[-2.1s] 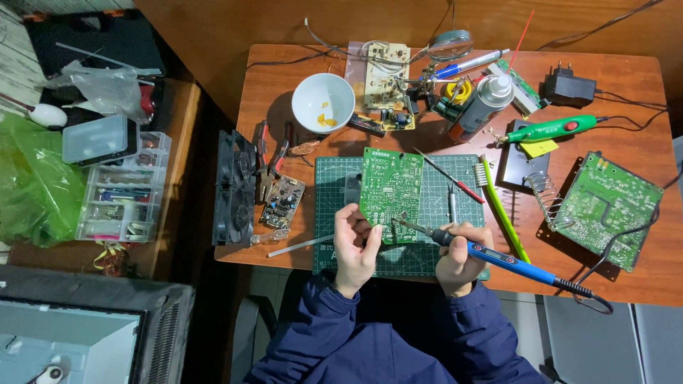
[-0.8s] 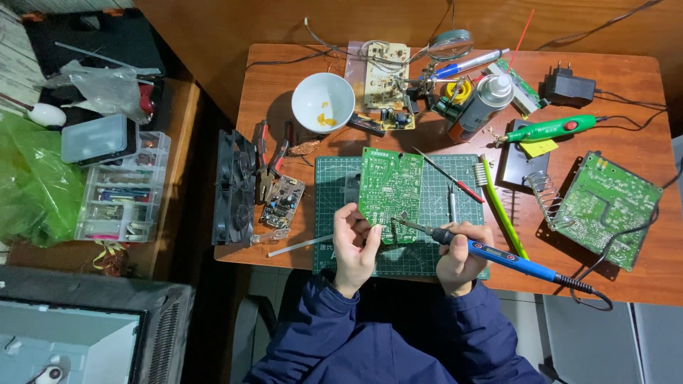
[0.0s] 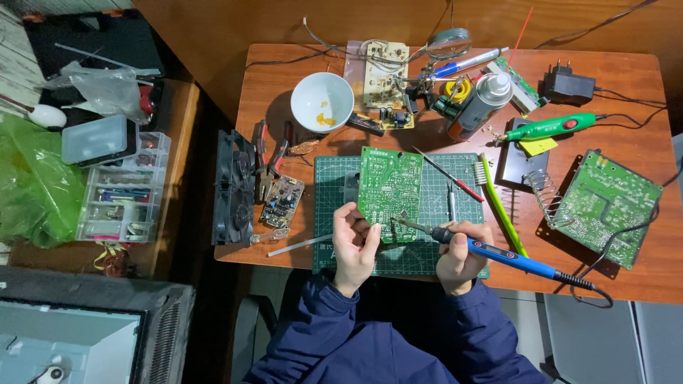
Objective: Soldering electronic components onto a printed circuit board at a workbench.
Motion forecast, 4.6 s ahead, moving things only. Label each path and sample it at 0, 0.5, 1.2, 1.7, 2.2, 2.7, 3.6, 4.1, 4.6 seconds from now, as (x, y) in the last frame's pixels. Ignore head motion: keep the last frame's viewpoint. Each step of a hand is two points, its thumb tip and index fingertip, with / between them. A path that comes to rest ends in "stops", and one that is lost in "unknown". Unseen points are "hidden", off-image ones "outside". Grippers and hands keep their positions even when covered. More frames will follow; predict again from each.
left hand: (373, 226)/(356, 207) (372, 225)/(356, 207) (372, 226)/(355, 207) (368, 225)/(353, 205) (363, 223)/(348, 203) (365, 224)/(350, 203) (365, 224)/(351, 203) (366, 224)/(352, 203) (360, 219)/(347, 200)

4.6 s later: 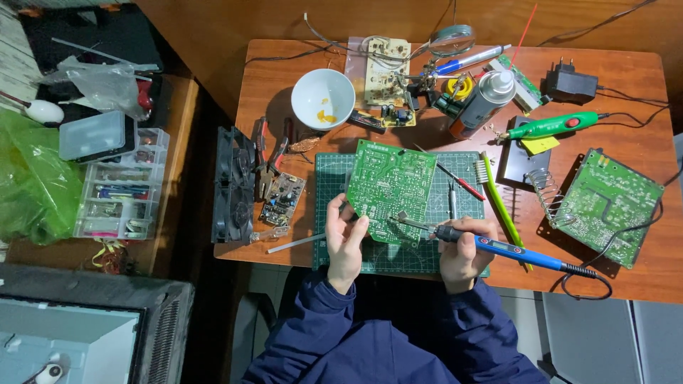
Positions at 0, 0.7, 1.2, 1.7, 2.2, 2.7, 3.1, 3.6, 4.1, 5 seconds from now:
left hand: (361, 217)/(348, 198) (359, 215)/(349, 194) (359, 215)/(349, 194) (359, 215)/(349, 194) (360, 215)/(349, 193) (358, 215)/(349, 193) (359, 214)/(348, 193) (367, 224)/(347, 203) (385, 228)/(374, 204) (392, 236)/(374, 202)

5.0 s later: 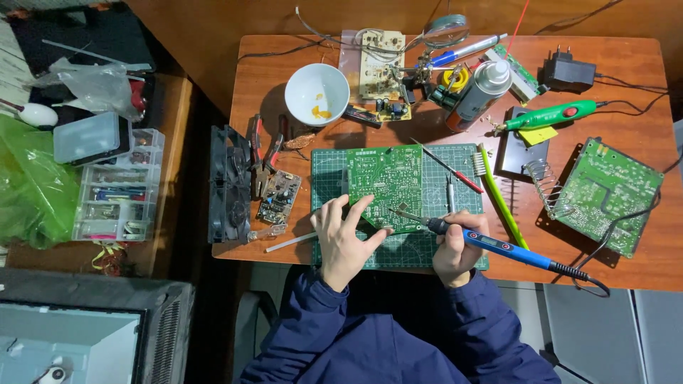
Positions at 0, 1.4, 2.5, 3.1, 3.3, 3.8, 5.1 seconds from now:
green circuit board with cut corner: (385, 189) (383, 183) (376, 180) (375, 180) (374, 179) (370, 178) (368, 176)
left hand: (389, 232)/(370, 198) (366, 215)/(334, 180) (364, 216)/(329, 180) (362, 215)/(333, 186) (362, 215)/(337, 189) (359, 214)/(334, 193) (357, 216)/(333, 196)
right hand: (457, 222)/(448, 222) (480, 223)/(466, 221) (469, 219)/(457, 220) (477, 228)/(465, 226) (480, 227)/(467, 217) (450, 214)/(460, 207) (438, 223)/(444, 223)

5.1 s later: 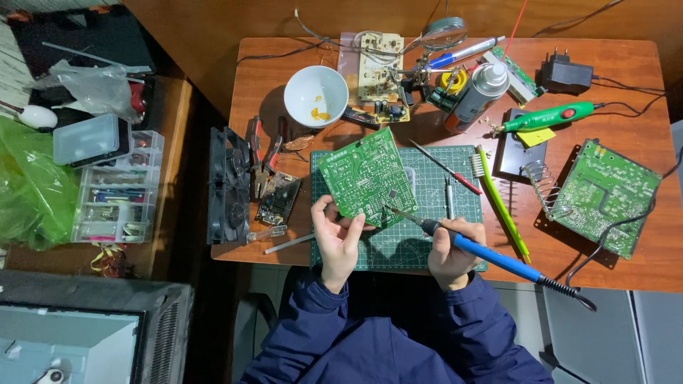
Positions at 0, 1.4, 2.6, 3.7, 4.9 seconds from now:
green circuit board with cut corner: (367, 178) (365, 178) (367, 178) (368, 183) (380, 188)
right hand: (437, 225)/(443, 225) (436, 226)/(442, 224) (436, 227)/(443, 225) (460, 231)/(454, 227) (456, 227)/(448, 221)

